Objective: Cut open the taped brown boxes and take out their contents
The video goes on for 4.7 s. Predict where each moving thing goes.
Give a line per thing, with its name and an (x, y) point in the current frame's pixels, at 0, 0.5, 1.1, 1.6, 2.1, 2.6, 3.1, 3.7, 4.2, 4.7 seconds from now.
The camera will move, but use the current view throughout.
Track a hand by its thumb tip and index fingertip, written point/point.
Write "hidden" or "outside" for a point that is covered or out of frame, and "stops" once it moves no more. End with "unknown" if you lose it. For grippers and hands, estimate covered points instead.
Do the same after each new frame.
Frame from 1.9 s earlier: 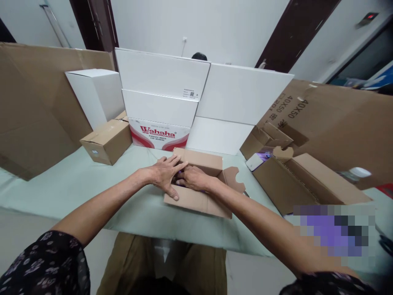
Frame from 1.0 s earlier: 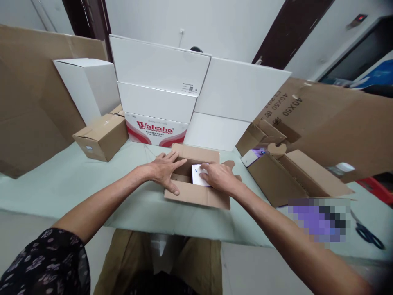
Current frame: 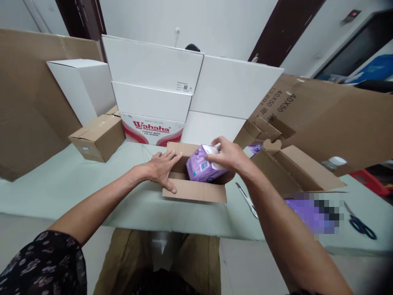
purple tissue pack: (206, 164) (218, 158) (204, 155) (200, 147) (202, 146) (209, 146) (218, 138) (213, 129) stops
left hand: (175, 193)/(182, 153) (181, 183)/(183, 151) (192, 146)/(188, 147) (187, 139)/(184, 141) (188, 138)/(187, 141) (192, 135)/(193, 140) (202, 126)/(203, 133) (201, 113)/(195, 124) stops
right hand: (207, 157)/(211, 145) (234, 151)/(230, 143) (234, 147)/(223, 150) (211, 190)/(204, 190) (212, 190)/(211, 182) (217, 160)/(218, 144) (225, 151)/(225, 139) (222, 139)/(220, 129) stops

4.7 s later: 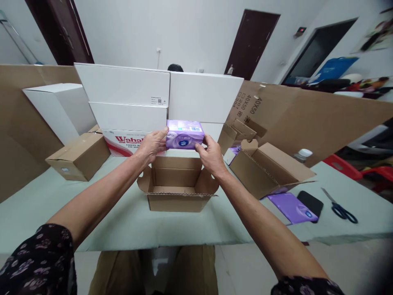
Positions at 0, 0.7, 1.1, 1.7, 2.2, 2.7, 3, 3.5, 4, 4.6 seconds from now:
purple tissue pack: (185, 135) (187, 135) (187, 136) (187, 136) (185, 136) (185, 137) (185, 138) (176, 150) (178, 152) (180, 149)
purple tissue pack: (290, 208) (290, 208) (290, 208) (290, 208) (290, 208) (290, 208) (290, 208) (290, 208) (286, 211) (277, 199)
open brown cardboard box: (269, 170) (269, 170) (269, 170) (269, 170) (269, 170) (269, 170) (269, 170) (269, 170) (269, 170) (263, 164)
left hand: (172, 125)/(168, 134) (175, 127)/(172, 134) (175, 128)/(171, 135) (175, 128)/(170, 135) (173, 128)/(170, 135) (172, 129)/(170, 135) (171, 131)/(169, 135) (164, 150)/(166, 143) (168, 154)/(171, 144) (170, 150)/(174, 140)
right hand: (196, 144)/(194, 133) (199, 144)/(196, 133) (198, 145)/(196, 135) (197, 145)/(195, 135) (197, 146)/(194, 136) (197, 146)/(194, 136) (198, 150)/(196, 135) (272, 210)/(274, 195) (281, 221)/(293, 216) (272, 206)/(282, 203)

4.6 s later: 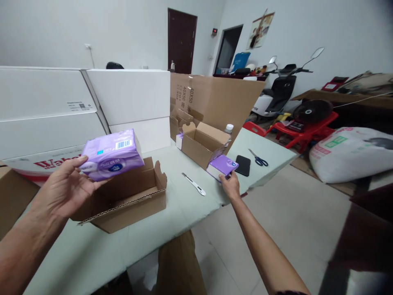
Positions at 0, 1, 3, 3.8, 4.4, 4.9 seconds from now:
open brown cardboard box: (126, 197) (126, 197) (126, 197) (126, 197) (153, 196) (143, 199)
purple tissue pack: (112, 154) (115, 156) (109, 158) (98, 170) (77, 165) (87, 174)
purple tissue pack: (222, 167) (219, 169) (209, 162) stops
open brown cardboard box: (203, 143) (203, 144) (193, 139) (187, 142) stops
left hand: (95, 159)/(100, 146) (96, 163)/(105, 153) (86, 162)/(92, 153) (69, 177)/(78, 164) (41, 176)/(43, 152) (53, 185)/(65, 168)
right hand: (220, 175)/(226, 169) (212, 181)/(218, 174) (205, 174)/(208, 167) (160, 194)/(156, 185) (186, 180)/(184, 181) (181, 197)/(175, 196)

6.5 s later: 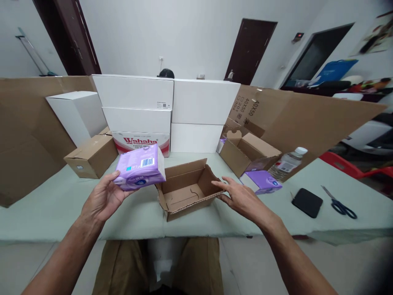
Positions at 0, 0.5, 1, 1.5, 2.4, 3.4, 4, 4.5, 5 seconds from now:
open brown cardboard box: (187, 189) (185, 191) (189, 187) (247, 178) (328, 234) (320, 223) (308, 209) (299, 201) (298, 201)
purple tissue pack: (141, 167) (138, 168) (143, 169) (145, 169) (159, 177) (160, 180) (167, 183) (170, 184) (185, 196)
left hand: (124, 171)/(128, 159) (121, 173)/(124, 159) (125, 174)/(129, 160) (132, 175)/(136, 157) (148, 181)/(151, 168) (147, 184)/(152, 172) (154, 185)/(157, 173) (160, 186)/(161, 173) (174, 196)/(175, 185)
right hand: (220, 194)/(210, 184) (215, 197)/(212, 198) (217, 195)/(212, 199) (282, 213)/(273, 213) (359, 269)/(360, 277) (344, 260)/(346, 268) (326, 240)/(325, 248) (313, 229)/(311, 235) (313, 229)/(309, 224)

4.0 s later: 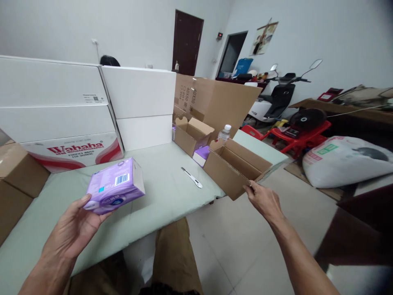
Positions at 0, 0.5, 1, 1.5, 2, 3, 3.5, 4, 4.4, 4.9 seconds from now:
purple tissue pack: (115, 186) (120, 186) (140, 192) (159, 201) (198, 217) (260, 214) (256, 214) (240, 219) (216, 215) (208, 214)
left hand: (96, 194)/(101, 179) (105, 193)/(107, 177) (126, 197)/(129, 184) (148, 203)/(151, 197) (187, 215)/(179, 206) (228, 181)/(235, 162) (235, 189)/(237, 181) (240, 218)/(226, 207) (214, 212)/(205, 205) (206, 211)/(198, 207)
right hand: (245, 186)/(246, 191) (239, 181)/(239, 185) (239, 181)/(237, 178) (233, 201)/(232, 196) (216, 218)/(206, 208) (269, 219)/(268, 219) (267, 219)/(265, 219) (255, 224)/(246, 213) (243, 196)/(245, 185) (238, 195)/(239, 186)

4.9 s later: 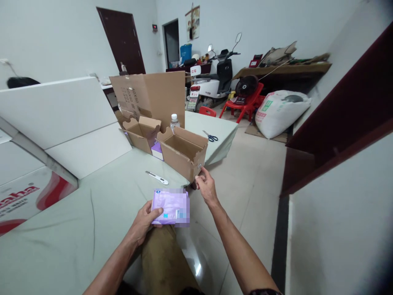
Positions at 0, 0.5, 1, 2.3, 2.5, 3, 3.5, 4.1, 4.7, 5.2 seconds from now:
purple tissue pack: (170, 207) (167, 209) (170, 209) (209, 180) (208, 179) (205, 177) (208, 179) (204, 177) (206, 180) (204, 174)
left hand: (164, 207)/(163, 205) (161, 208)/(160, 205) (164, 209)/(162, 205) (193, 162)/(189, 150) (189, 161)/(187, 156) (180, 158)/(181, 154) (182, 159)/(183, 155) (178, 158)/(181, 153) stops
right hand: (195, 176)/(198, 166) (195, 173)/(201, 162) (194, 196)/(190, 193) (213, 181)/(214, 181) (211, 181)/(214, 180) (208, 177)/(213, 176) (213, 180)/(216, 179) (209, 179)/(213, 177) (210, 180)/(213, 177) (207, 174)/(211, 173)

